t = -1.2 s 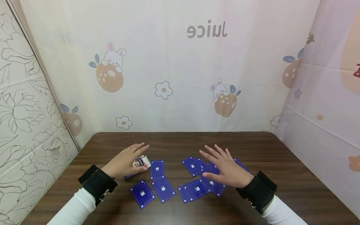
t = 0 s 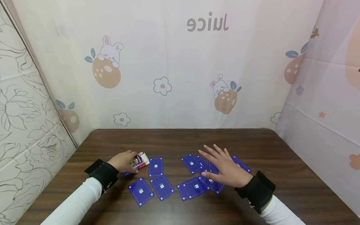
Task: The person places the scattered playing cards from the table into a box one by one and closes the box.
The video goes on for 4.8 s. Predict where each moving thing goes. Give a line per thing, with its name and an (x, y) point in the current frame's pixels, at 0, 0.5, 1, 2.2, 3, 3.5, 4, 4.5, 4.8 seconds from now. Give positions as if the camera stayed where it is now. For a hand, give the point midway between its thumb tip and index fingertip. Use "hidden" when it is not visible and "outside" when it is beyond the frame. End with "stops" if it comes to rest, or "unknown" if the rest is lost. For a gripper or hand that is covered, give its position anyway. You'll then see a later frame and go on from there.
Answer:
playing card box: (137, 163) (139, 157) (145, 153) (157, 159) (156, 161) stops
left hand: (142, 164) (144, 157) (151, 154) (165, 163) (163, 165) stops
right hand: (207, 164) (205, 163) (202, 164) (219, 161) (242, 167) (248, 167) stops

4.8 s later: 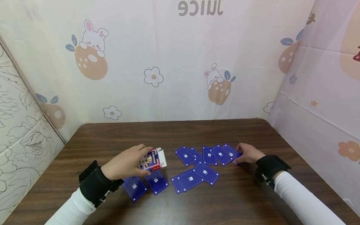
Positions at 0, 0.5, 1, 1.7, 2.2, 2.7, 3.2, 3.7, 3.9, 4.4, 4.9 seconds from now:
playing card box: (147, 161) (148, 161) (152, 162) (158, 168) (158, 170) (158, 169) (163, 174) (166, 175) stops
blue-backed playing card: (232, 154) (233, 150) (212, 151) (187, 167) (186, 167) (184, 168) (181, 175) (179, 175) stops
left hand: (157, 163) (157, 163) (161, 165) (168, 171) (168, 173) (168, 172) (173, 176) (177, 177) stops
right hand: (242, 158) (244, 153) (224, 151) (197, 162) (196, 162) (195, 165) (191, 171) (187, 173) (185, 172) (194, 171) (190, 176)

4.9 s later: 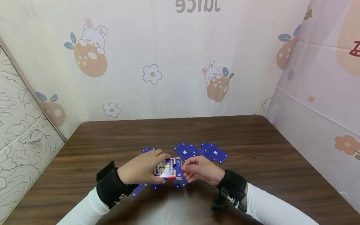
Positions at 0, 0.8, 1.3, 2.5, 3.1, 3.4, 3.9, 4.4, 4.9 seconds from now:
right hand: (188, 170) (185, 170) (202, 160) (226, 157) (226, 155) (227, 154) (226, 154) (226, 153) (221, 153)

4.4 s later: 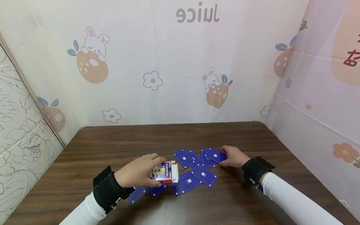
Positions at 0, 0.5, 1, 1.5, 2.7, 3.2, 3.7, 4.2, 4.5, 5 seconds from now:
playing card box: (160, 172) (158, 171) (160, 174) (162, 175) (165, 176) (168, 176) (164, 174) (166, 175) stops
blue-backed playing card: (216, 156) (210, 156) (192, 170) (189, 171) (187, 177) (183, 177) (178, 174) (178, 175) (178, 175) hidden
left hand: (169, 174) (168, 174) (170, 176) (171, 178) (176, 180) (178, 179) (173, 177) (176, 177) stops
right hand: (226, 159) (220, 159) (204, 172) (200, 174) (197, 181) (190, 180) (194, 174) (192, 175) (189, 177) (186, 177)

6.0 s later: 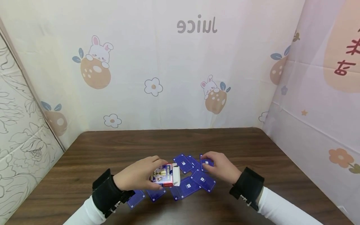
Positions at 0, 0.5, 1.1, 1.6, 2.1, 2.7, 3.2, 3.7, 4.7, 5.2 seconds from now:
right hand: (208, 163) (212, 170) (213, 168) (215, 165) (217, 166) (220, 166) (219, 165) (220, 164) (219, 163) (210, 163)

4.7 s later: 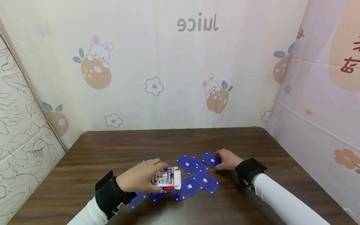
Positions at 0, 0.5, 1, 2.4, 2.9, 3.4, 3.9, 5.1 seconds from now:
blue-backed playing card: (212, 161) (203, 160) (193, 171) (186, 180) (182, 179) (180, 177) (179, 178) hidden
right hand: (221, 163) (211, 163) (201, 173) (192, 183) (188, 182) (199, 179) (194, 183) (191, 183)

